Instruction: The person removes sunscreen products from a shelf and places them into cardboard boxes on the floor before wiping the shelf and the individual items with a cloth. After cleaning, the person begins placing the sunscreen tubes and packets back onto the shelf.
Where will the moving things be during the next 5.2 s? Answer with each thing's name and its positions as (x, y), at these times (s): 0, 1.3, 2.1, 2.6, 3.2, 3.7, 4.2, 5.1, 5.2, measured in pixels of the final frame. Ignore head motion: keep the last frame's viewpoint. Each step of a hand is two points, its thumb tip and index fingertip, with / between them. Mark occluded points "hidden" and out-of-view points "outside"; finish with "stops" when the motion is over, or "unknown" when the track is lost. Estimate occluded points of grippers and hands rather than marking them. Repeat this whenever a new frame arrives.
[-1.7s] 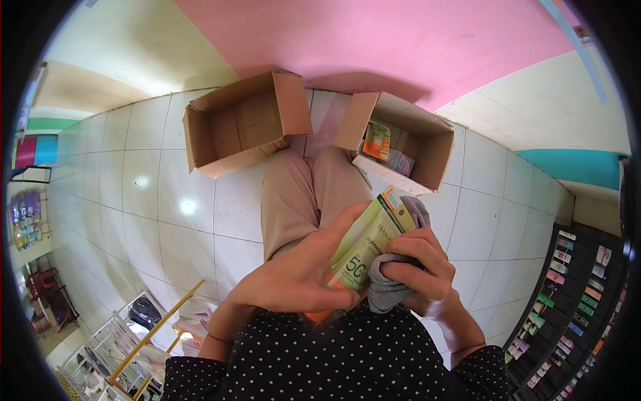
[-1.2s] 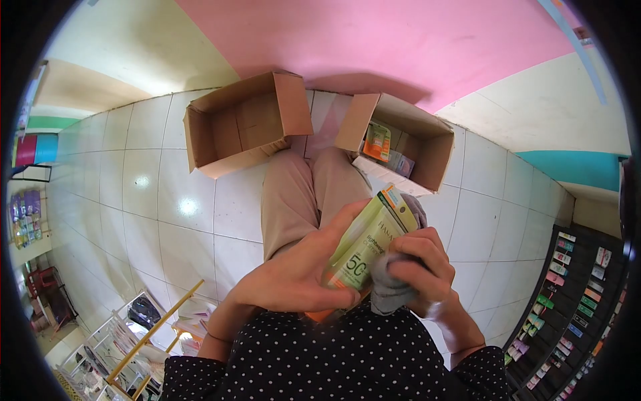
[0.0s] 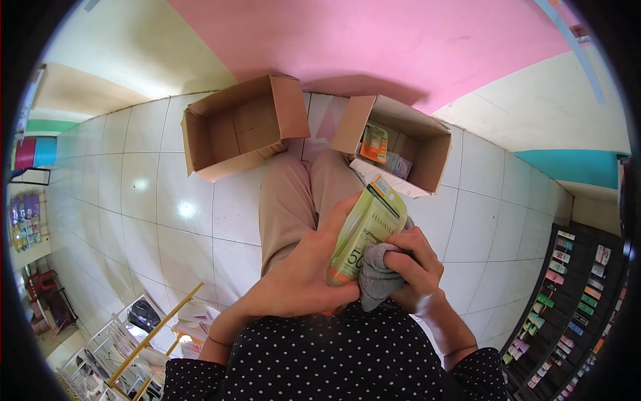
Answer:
green Hanasui sunscreen blister pack: (365, 236) (352, 201) (348, 201) (347, 199) (345, 199) (344, 195) stops
grey cloth: (381, 272) (316, 174) (316, 195) (314, 192) (311, 179) (310, 185) (309, 192) hidden hidden
left hand: (357, 278)/(361, 192) (365, 242)/(357, 212) (363, 238)/(358, 212) (361, 238)/(355, 209) (359, 224)/(356, 197) (359, 224)/(349, 198) (359, 228)/(346, 199) (362, 230)/(352, 202) (361, 229)/(353, 202)
right hand: (375, 272)/(381, 255) (362, 230)/(374, 204) (360, 224)/(371, 202) (365, 220)/(370, 198) (360, 224)/(364, 211) (358, 221)/(364, 211) (365, 220)/(369, 209) (364, 216)/(371, 197) (362, 215)/(368, 196)

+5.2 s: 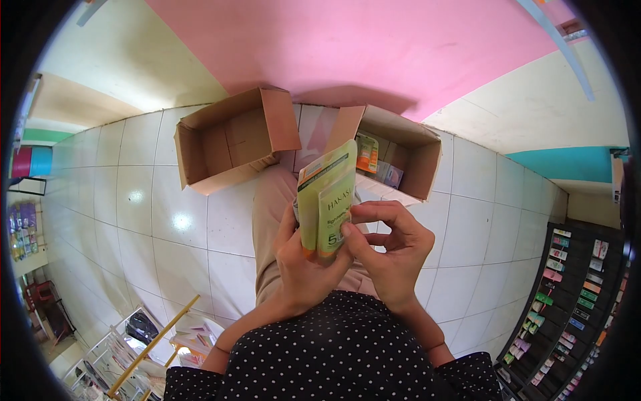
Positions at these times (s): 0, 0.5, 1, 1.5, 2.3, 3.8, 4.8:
green Hanasui sunscreen blister pack: (330, 205) (334, 206) (339, 210) (337, 210) (344, 216) (333, 205) (340, 204)
grey cloth: hidden hidden hidden hidden (317, 192) (365, 206) (369, 220)
right hand: (349, 228)/(355, 209) (377, 210)/(372, 217) (345, 230)/(360, 234) (367, 225)/(363, 225) (360, 235)/(355, 227) (357, 227)/(357, 211) (358, 244)/(359, 228)

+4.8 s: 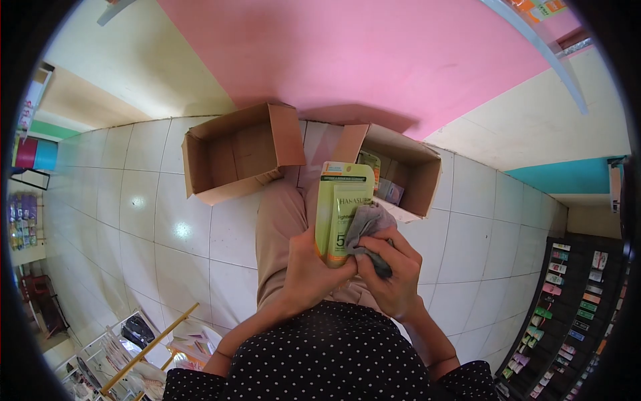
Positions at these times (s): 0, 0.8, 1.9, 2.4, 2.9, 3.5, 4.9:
green Hanasui sunscreen blister pack: (344, 218) (343, 214) (344, 213) (344, 214) (357, 213) (351, 213) (357, 212)
grey cloth: (370, 233) (371, 226) (368, 221) (369, 212) (423, 236) (369, 226) (458, 248)
left hand: (357, 256)/(348, 234) (358, 253)/(347, 225) (353, 260)/(350, 222) (354, 268)/(354, 220) (362, 268)/(356, 229) (362, 261)/(353, 225) (365, 260)/(359, 228)
right hand: (359, 255)/(361, 240) (363, 240)/(367, 228) (354, 263)/(347, 242) (358, 250)/(346, 237) (420, 247)/(425, 238) (364, 249)/(363, 231) (534, 267)/(495, 236)

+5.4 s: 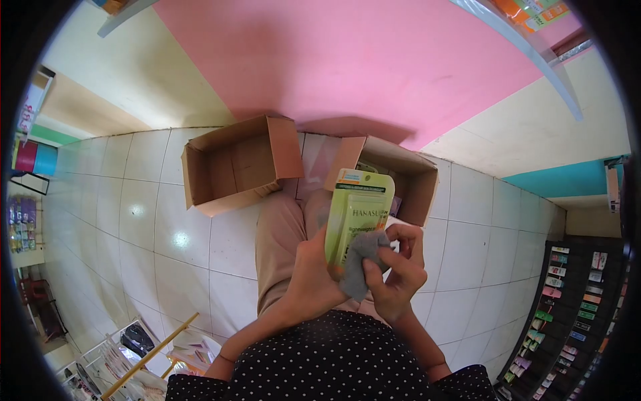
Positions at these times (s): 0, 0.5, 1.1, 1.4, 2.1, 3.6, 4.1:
green Hanasui sunscreen blister pack: (358, 226) (357, 231) (355, 216) (350, 218) stops
grey cloth: (365, 260) (388, 212) (379, 235) (368, 243) (357, 248) (370, 238) (416, 217)
left hand: (371, 274)/(360, 228) (369, 272)/(359, 225) (367, 258)/(351, 210) (363, 259)/(345, 210) stops
right hand: (361, 265)/(369, 248) (385, 213)/(389, 198) (364, 240)/(376, 223) (358, 251)/(365, 234) (354, 251)/(359, 232) (365, 243)/(370, 224) (440, 206)/(413, 190)

